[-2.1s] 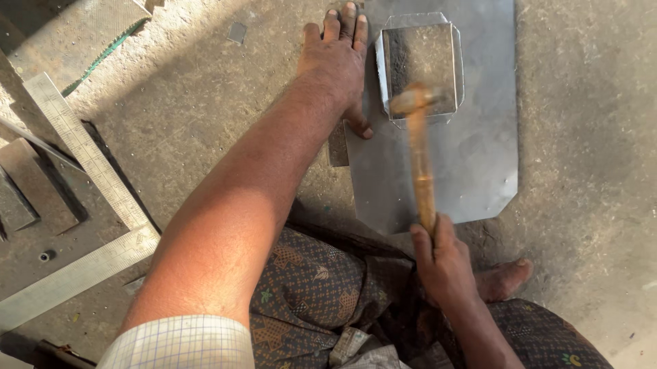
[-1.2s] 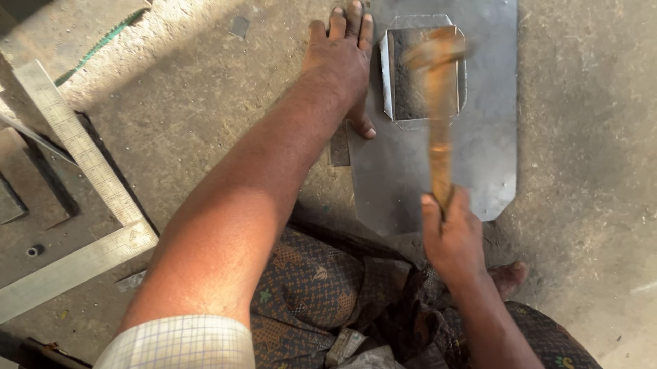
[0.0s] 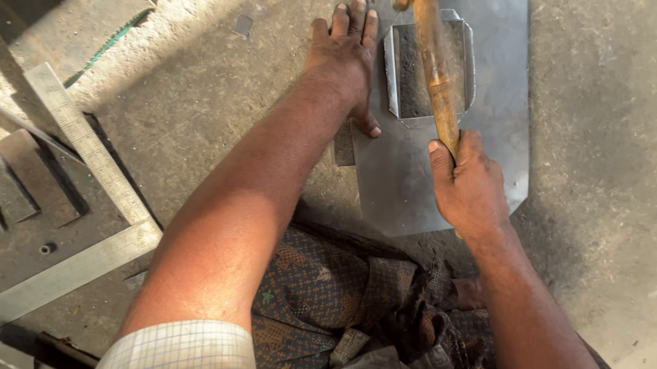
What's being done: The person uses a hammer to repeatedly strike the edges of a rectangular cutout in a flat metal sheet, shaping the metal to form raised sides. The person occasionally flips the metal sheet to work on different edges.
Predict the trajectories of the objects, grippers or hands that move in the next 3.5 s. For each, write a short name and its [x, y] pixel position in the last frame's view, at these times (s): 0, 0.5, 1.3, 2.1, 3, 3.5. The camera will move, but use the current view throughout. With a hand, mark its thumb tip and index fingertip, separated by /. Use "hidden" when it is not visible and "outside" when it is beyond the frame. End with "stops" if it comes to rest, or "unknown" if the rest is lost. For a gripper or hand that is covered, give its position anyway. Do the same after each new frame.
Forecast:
wooden-handled hammer: [438, 77] [448, 96] [433, 135] [518, 85] [510, 81] hidden
metal sheet with rectangular cutout: [452, 128] [452, 128] [452, 128] [521, 16] hidden hidden
left hand: [374, 140]/[372, 17] [371, 138]/[366, 6] [364, 125]/outside [298, 11]/outside outside outside
right hand: [434, 144]/[452, 146] [440, 182]/[454, 184] [438, 207]/[449, 205] [504, 140]/[526, 107] [483, 143]/[508, 112] [401, 153]/[410, 112]

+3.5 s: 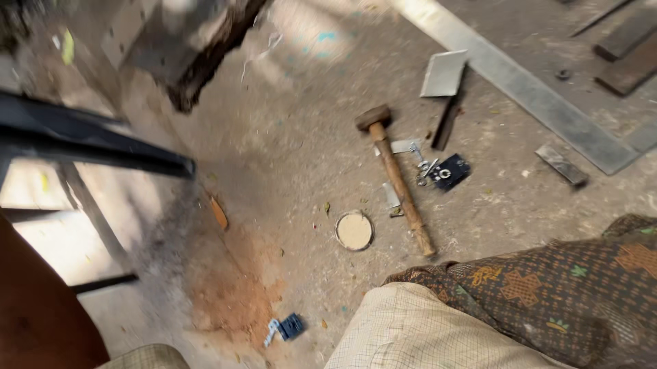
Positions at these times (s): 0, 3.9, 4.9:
left hand: [154, 24]/[146, 19] [330, 154]/[323, 140] [442, 157]/[422, 144]
right hand: [551, 335]/[591, 335] [555, 222]/[563, 174] unknown

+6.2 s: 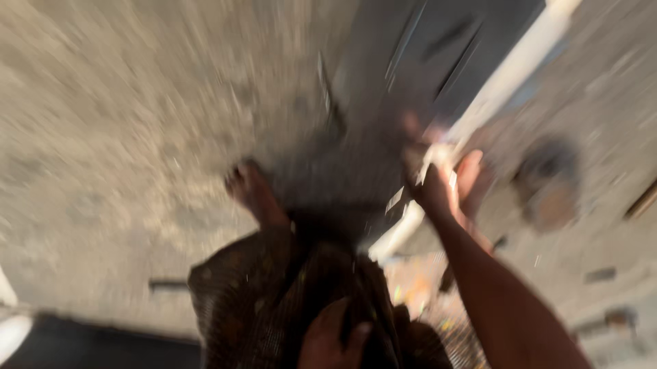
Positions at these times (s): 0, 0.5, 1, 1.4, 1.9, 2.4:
stack of dark metal sheets: [441, 62] [441, 62] [441, 62] [396, 142] [407, 148] [560, 186]
bunch of sheet metal strips: [330, 187] [384, 229] [301, 345] [315, 354] [315, 359] [287, 317]
left hand: [364, 325]/[345, 297] [383, 325]/[360, 309] [350, 338]/[357, 335] [359, 344]/[364, 339] [351, 353]/[359, 347] [324, 319]/[331, 314]
right hand: [405, 172]/[425, 166] [399, 265]/[396, 265] [424, 207]/[434, 199] [410, 175]/[424, 182] [443, 198]/[433, 189] [630, 305]/[608, 295]

